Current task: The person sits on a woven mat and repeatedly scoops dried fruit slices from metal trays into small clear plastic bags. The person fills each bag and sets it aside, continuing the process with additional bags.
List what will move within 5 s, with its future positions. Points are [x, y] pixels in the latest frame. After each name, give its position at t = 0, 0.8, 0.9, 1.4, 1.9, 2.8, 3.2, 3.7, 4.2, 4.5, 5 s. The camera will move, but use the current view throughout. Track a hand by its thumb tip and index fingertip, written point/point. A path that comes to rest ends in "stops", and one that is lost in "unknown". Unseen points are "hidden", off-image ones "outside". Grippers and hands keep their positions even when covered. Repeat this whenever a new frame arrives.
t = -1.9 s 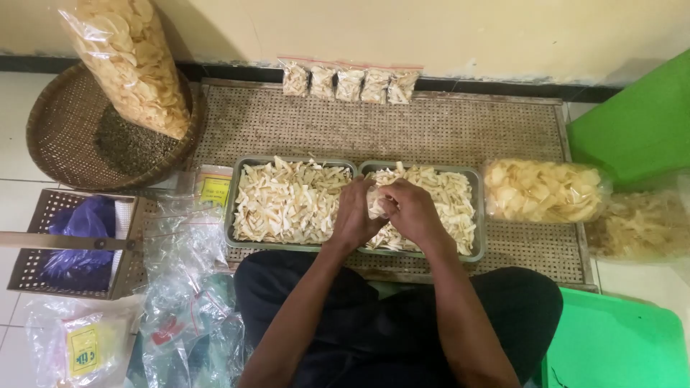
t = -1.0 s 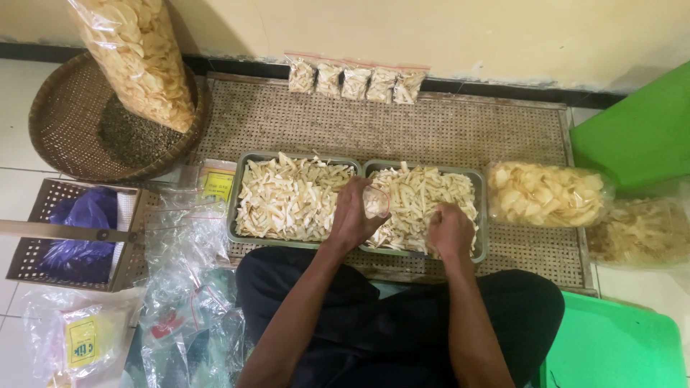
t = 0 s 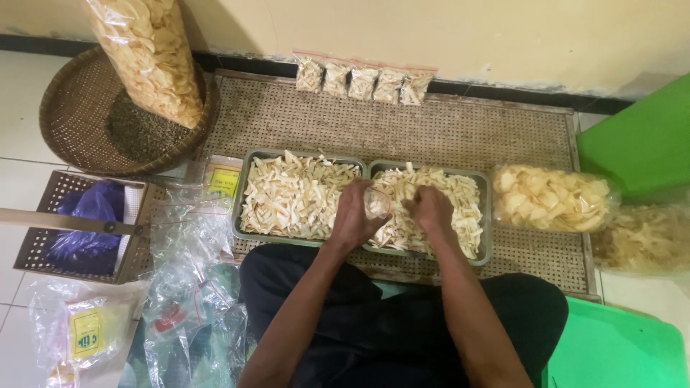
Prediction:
small clear plastic zip bag: [376, 204] [386, 203] [386, 204] [382, 204] [384, 204] [383, 204] [382, 204] [394, 205] [392, 206] [393, 208] [387, 199]
left hand: [391, 220]/[373, 183] [398, 220]/[383, 183] [399, 221]/[385, 183] [393, 221]/[378, 184] [396, 222]/[382, 185] [394, 223]/[380, 185] [393, 222]/[378, 184] [402, 224]/[391, 187] [404, 223]/[394, 187] [407, 224]/[393, 186] [409, 217]/[386, 180]
right hand: [407, 207]/[414, 206] [405, 201]/[404, 197] [393, 201]/[394, 196] [410, 200]/[415, 188] [430, 198]/[429, 196] [420, 190]/[425, 187] [425, 199]/[429, 193] [432, 196]/[431, 190] [399, 210]/[392, 200] [403, 207]/[404, 202] [402, 193]/[400, 192]

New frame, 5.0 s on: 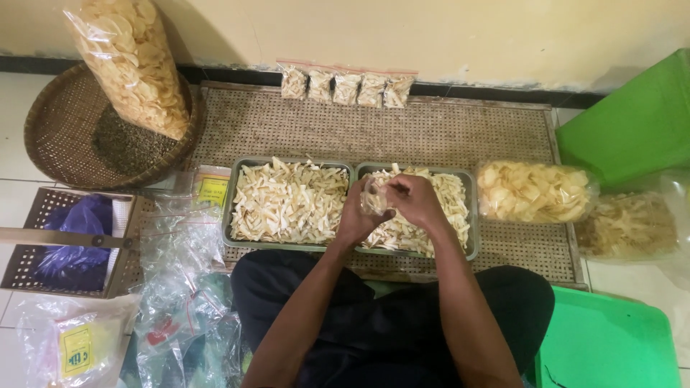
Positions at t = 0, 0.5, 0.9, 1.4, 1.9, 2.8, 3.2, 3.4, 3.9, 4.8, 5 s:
pale dried fruit slice: hidden hidden hidden hidden hidden hidden hidden hidden hidden [423, 189] [408, 190]
left hand: [395, 215]/[371, 181] [382, 210]/[358, 188] [384, 213]/[360, 188] [393, 218]/[372, 189] [394, 215]/[376, 186] [378, 214]/[356, 186] [385, 217]/[362, 188] [388, 219]/[368, 189] [393, 219]/[370, 189] stops
right hand: [387, 192]/[386, 191] [394, 223]/[397, 212] [402, 216]/[404, 214] [414, 179]/[424, 179] [388, 202]/[392, 202] [386, 207]/[393, 199] [411, 200]/[409, 199] [412, 194]/[412, 190] [415, 188]/[416, 184] [426, 193]/[426, 192] [411, 195]/[411, 191]

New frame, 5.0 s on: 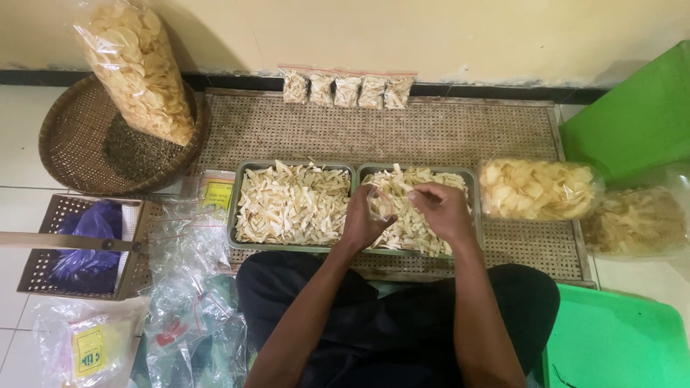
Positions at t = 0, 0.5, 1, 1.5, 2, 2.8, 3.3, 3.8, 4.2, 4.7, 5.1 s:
small clear plastic zip bag: [379, 205] [381, 205] [374, 205] [374, 205] [383, 207] [363, 196] [370, 199] [381, 205] [387, 207] [390, 207] [393, 207]
pale dried fruit slice: hidden hidden hidden [422, 201] [403, 199] hidden hidden hidden hidden hidden hidden
pale dried fruit slice: hidden hidden hidden hidden hidden hidden hidden [431, 198] [395, 200] hidden hidden
left hand: [396, 219]/[374, 189] [400, 220]/[378, 191] [391, 219]/[369, 191] [390, 219]/[369, 190] [397, 221]/[376, 190] [383, 202]/[362, 188] [392, 211]/[367, 190] [398, 219]/[378, 192] [406, 218]/[385, 192] [407, 221]/[389, 191] [415, 230]/[397, 194]
right hand: [411, 194]/[411, 191] [391, 209]/[389, 199] [401, 216]/[413, 216] [416, 210]/[421, 216] [418, 207]/[421, 218] [421, 199]/[422, 203] [416, 221]/[417, 215] [432, 196]/[432, 193] [399, 207]/[401, 200] [400, 203]/[400, 194] [395, 193]/[396, 193]

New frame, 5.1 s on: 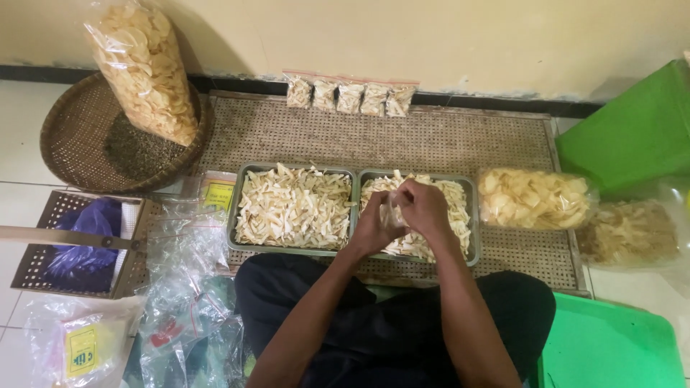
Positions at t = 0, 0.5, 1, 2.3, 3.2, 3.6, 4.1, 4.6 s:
small clear plastic zip bag: [394, 212] [393, 212] [387, 206] [381, 209] [373, 204] [379, 207] [390, 210] [391, 212]
pale dried fruit slice: hidden hidden hidden hidden hidden [431, 204] [412, 201] hidden
left hand: [415, 235]/[397, 199] [411, 221]/[394, 204] [394, 222]/[380, 200] [398, 222]/[380, 194] [394, 215]/[373, 193] [399, 219]/[377, 195] [406, 222]/[389, 195] [406, 225]/[395, 194]
right hand: [395, 198]/[396, 198] [394, 199]/[403, 203] [391, 217]/[396, 217] [422, 206]/[420, 201] [419, 226]/[419, 214] [431, 210]/[432, 206] [420, 193]/[419, 195] [394, 211]/[395, 207]

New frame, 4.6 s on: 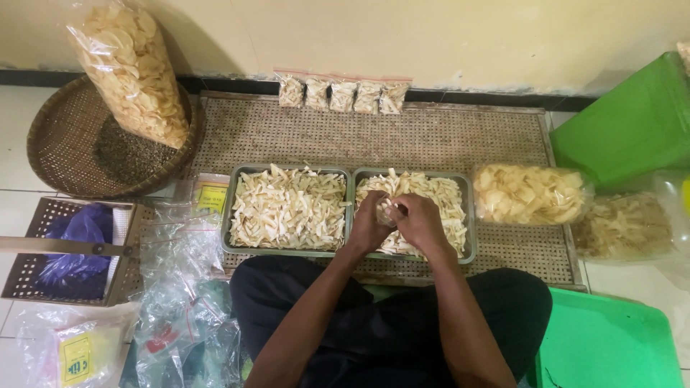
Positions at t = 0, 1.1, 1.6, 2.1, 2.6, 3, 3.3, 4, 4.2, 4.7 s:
small clear plastic zip bag: [386, 211] [381, 226] [384, 209] [374, 216] [362, 213] [364, 214] [372, 214] [367, 211] [364, 213] [372, 213]
left hand: [402, 224]/[390, 193] [384, 216]/[394, 191] [371, 211]/[372, 202] [364, 200]/[369, 211] [348, 203]/[353, 212] [350, 202]/[354, 209] [356, 204]/[358, 205] [348, 201]/[358, 203] stops
right hand: [389, 211]/[390, 206] [394, 205]/[390, 204] [395, 221]/[392, 199] [385, 223]/[389, 224] [406, 211]/[407, 210] [414, 206]/[414, 208] [431, 189]/[428, 188] [405, 211]/[402, 203] [397, 224]/[395, 219] [417, 199]/[414, 194]

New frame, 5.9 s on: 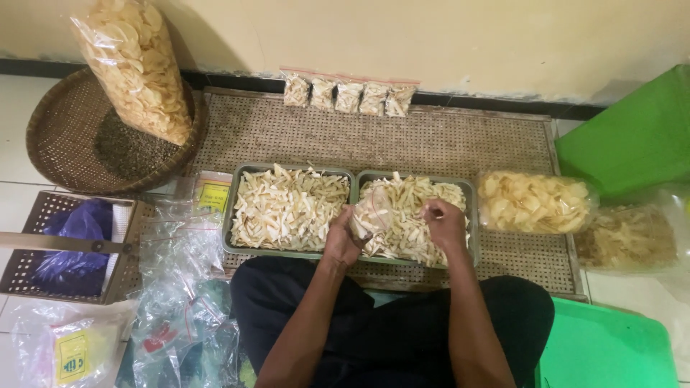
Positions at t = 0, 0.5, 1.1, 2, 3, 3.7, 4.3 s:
right hand: [424, 210]/[424, 208] [399, 195]/[401, 191] [395, 236]/[401, 221] [417, 217]/[423, 227] [405, 214]/[403, 216] [416, 198]/[416, 195] [417, 223]/[419, 217]

